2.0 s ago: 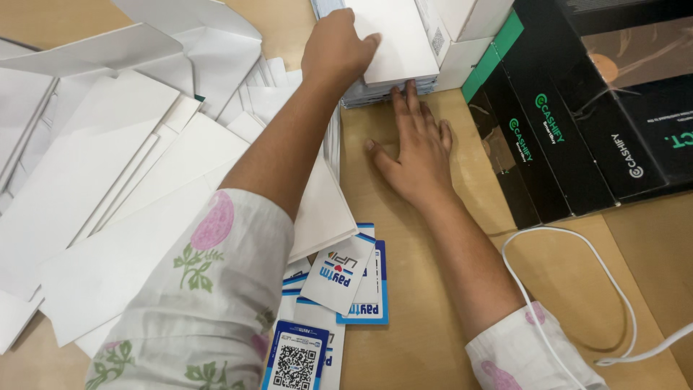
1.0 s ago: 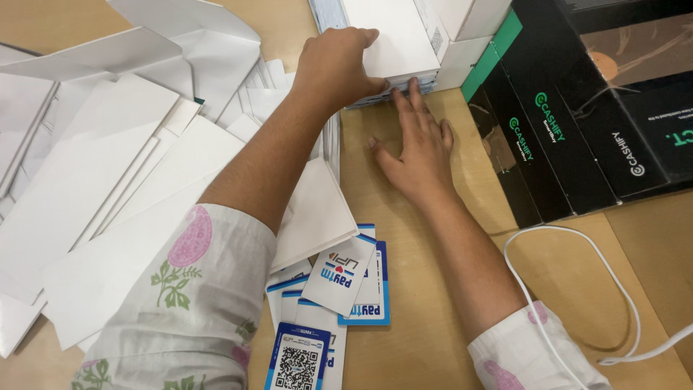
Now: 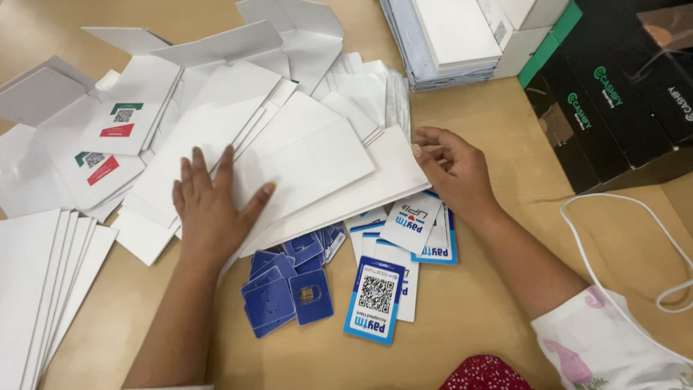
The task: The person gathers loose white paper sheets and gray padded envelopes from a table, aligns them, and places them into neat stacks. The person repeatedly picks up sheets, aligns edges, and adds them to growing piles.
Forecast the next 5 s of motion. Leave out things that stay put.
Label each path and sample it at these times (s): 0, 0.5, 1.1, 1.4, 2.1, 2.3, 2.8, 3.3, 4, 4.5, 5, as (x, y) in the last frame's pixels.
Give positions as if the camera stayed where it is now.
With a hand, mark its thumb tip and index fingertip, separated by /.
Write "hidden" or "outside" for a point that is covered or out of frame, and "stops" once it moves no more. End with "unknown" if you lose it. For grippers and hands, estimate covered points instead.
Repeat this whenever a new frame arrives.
bundle of long white sheets: (287, 173) (298, 186) (316, 169) (338, 167) (353, 171) (358, 175) (361, 166) (371, 129) (364, 130) (357, 135) (358, 141)
left hand: (274, 185)/(226, 146) (244, 137)/(191, 116) (318, 221)/(291, 147) (357, 255)/(339, 155) (367, 228)/(360, 151) (363, 238)/(361, 156) (366, 239)/(364, 135) (311, 160)/(210, 91) (274, 142)/(241, 113) (268, 139)/(237, 116) (283, 140)/(250, 112)
right hand: (417, 149)/(419, 132) (376, 212)/(390, 152) (367, 208)/(394, 141) (374, 192)/(420, 119) (472, 123)/(435, 113) (449, 130)/(431, 129) (417, 154)/(416, 143) (458, 124)/(464, 106) (435, 139)/(452, 108) (529, 93)/(500, 69) (483, 103)/(464, 109)

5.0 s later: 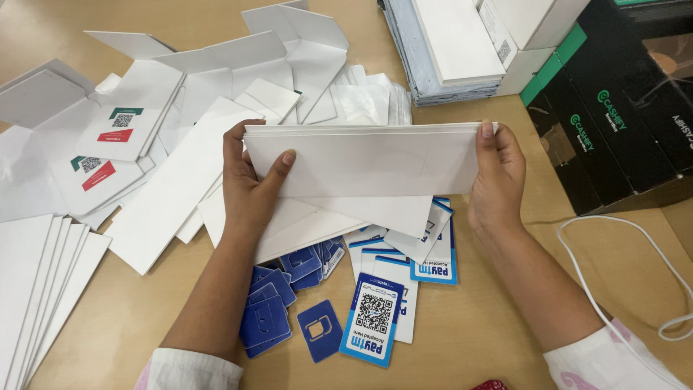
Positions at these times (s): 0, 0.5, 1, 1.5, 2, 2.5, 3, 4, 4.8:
bundle of long white sheets: (368, 160) (361, 154) (362, 158) (361, 159) (359, 162) (362, 82) (431, 34) (451, 7) (461, 8)
left hand: (291, 154)/(258, 126) (281, 147)/(230, 103) (268, 138)/(265, 134) (271, 137)/(263, 130) (274, 141)/(255, 136) (307, 141)/(307, 130) (433, 105)/(431, 98) (425, 50)/(412, 50) (436, 45)/(426, 51)
right hand: (492, 124)/(471, 128) (498, 128)/(470, 122) (481, 132)/(452, 138) (496, 135)/(459, 155) (484, 146)/(455, 142) (500, 124)/(449, 112) (525, 100)/(475, 85) (450, 110)/(478, 73) (448, 108)/(479, 71)

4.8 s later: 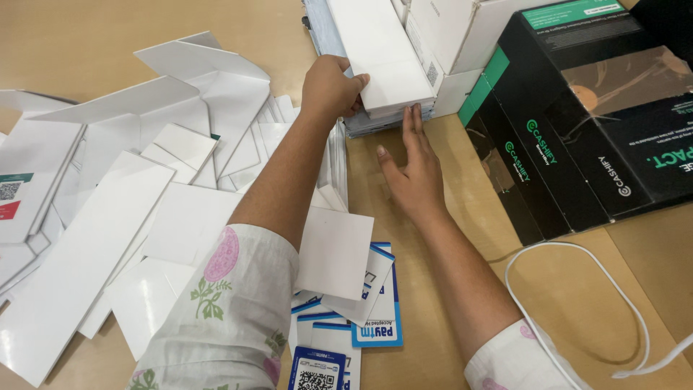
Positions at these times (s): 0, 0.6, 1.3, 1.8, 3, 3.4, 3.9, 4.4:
bundle of long white sheets: (379, 46) (379, 51) (375, 61) (364, 102) stops
bundle of long white sheets: (305, 243) (305, 243) (305, 243) (249, 238) (250, 245) (253, 257) (288, 248) (295, 254)
left hand: (366, 78)/(357, 83) (369, 76)/(355, 79) (363, 95)/(337, 79) (148, 219)/(99, 204) (292, 322)/(250, 215) (245, 261)/(181, 203) (314, 300)/(288, 226) (316, 304)/(306, 241)
right hand: (382, 149)/(411, 107) (378, 150)/(408, 106) (380, 152)/(405, 110) (304, 289)/(313, 226) (324, 262)/(356, 170) (319, 257)/(348, 173) (396, 184)/(388, 157) (366, 222)/(366, 185)

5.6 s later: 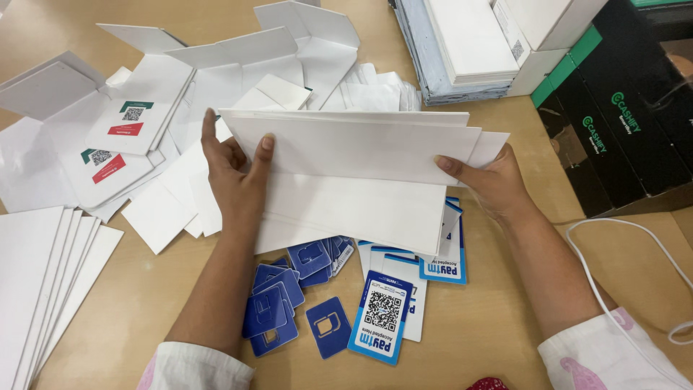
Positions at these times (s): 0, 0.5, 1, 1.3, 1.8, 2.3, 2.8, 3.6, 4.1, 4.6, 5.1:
bundle of long white sheets: (357, 146) (356, 149) (362, 160) (360, 164) (361, 167) (363, 166) (365, 158) (466, 38) (463, 13) (465, 9) (475, 12)
left hand: (270, 138)/(210, 117) (267, 135)/(233, 118) (285, 140)/(251, 121) (234, 131)/(258, 136) (253, 132)/(260, 126) (251, 127)/(259, 133) (266, 129)/(249, 107) (461, 121)/(458, 119) (445, 58)/(443, 68) (440, 53)/(428, 41) (448, 55)/(432, 36)
right hand: (439, 160)/(441, 140) (431, 167)/(445, 145) (431, 163)/(453, 152) (443, 166)/(455, 167) (474, 146)/(445, 128) (463, 154)/(457, 138) (453, 145)/(452, 142) (534, 96)/(518, 84) (513, 92)/(505, 68) (511, 91)/(499, 69) (511, 89)/(496, 68)

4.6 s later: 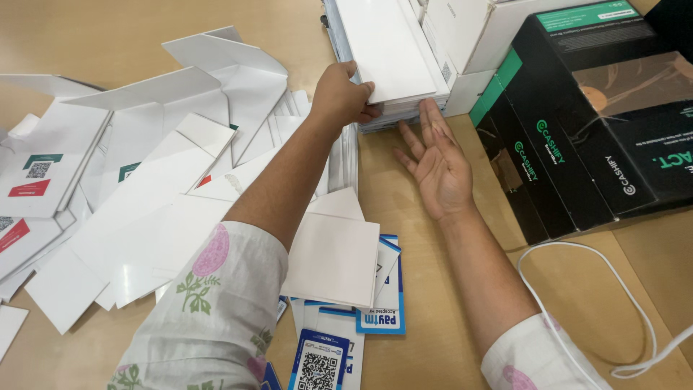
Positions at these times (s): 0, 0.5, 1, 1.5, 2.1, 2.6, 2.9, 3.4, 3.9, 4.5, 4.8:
bundle of long white sheets: (384, 43) (395, 46) (396, 47) (397, 88) stops
bundle of long white sheets: (314, 255) (314, 255) (314, 255) (314, 255) (288, 241) (306, 239) (323, 236) (313, 201) (304, 198) (305, 209) (305, 211)
left hand: (371, 84)/(359, 69) (379, 85)/(364, 64) (382, 86)/(367, 71) (279, 170)/(260, 143) (241, 263)/(209, 212) (300, 327)/(263, 233) (314, 324)/(297, 236) (221, 242)/(137, 189) (175, 222)/(129, 194) (139, 217)/(168, 233) (164, 226)/(178, 211)
right hand: (439, 128)/(429, 100) (437, 127)/(426, 99) (435, 130)/(424, 100) (356, 199)/(355, 173) (336, 316)/(314, 244) (342, 246)/(375, 171) (380, 203)/(382, 186) (400, 192)/(399, 174) (381, 204)/(389, 178) (417, 191)/(397, 198) (420, 190)/(389, 198)

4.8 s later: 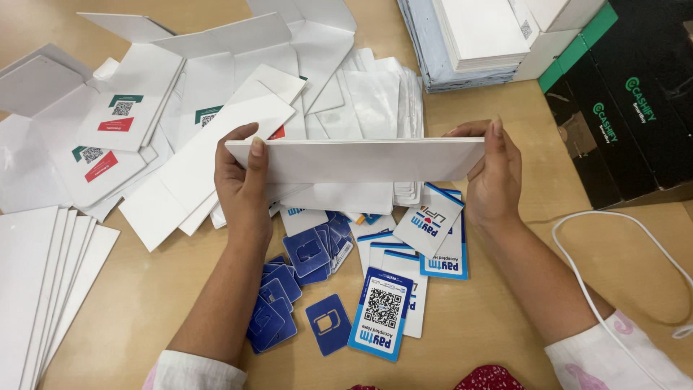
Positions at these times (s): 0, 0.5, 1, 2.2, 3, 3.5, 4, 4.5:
bundle of long white sheets: (360, 161) (362, 164) (365, 163) (462, 18) (462, 4) (471, 7) (474, 7) (482, 13)
left hand: (255, 144)/(260, 138) (233, 140)/(262, 149) (236, 139)/(265, 153) (440, 74)/(439, 57) (435, 34)/(422, 17) (443, 34)/(427, 14) (445, 36)/(428, 17) (319, 91)/(297, 67)
right hand: (499, 126)/(461, 139) (502, 136)/(469, 126) (482, 144)/(450, 152) (531, 68)/(501, 58) (447, 93)/(474, 58) (439, 100)/(476, 51) (434, 102)/(476, 53) (414, 135)/(417, 99)

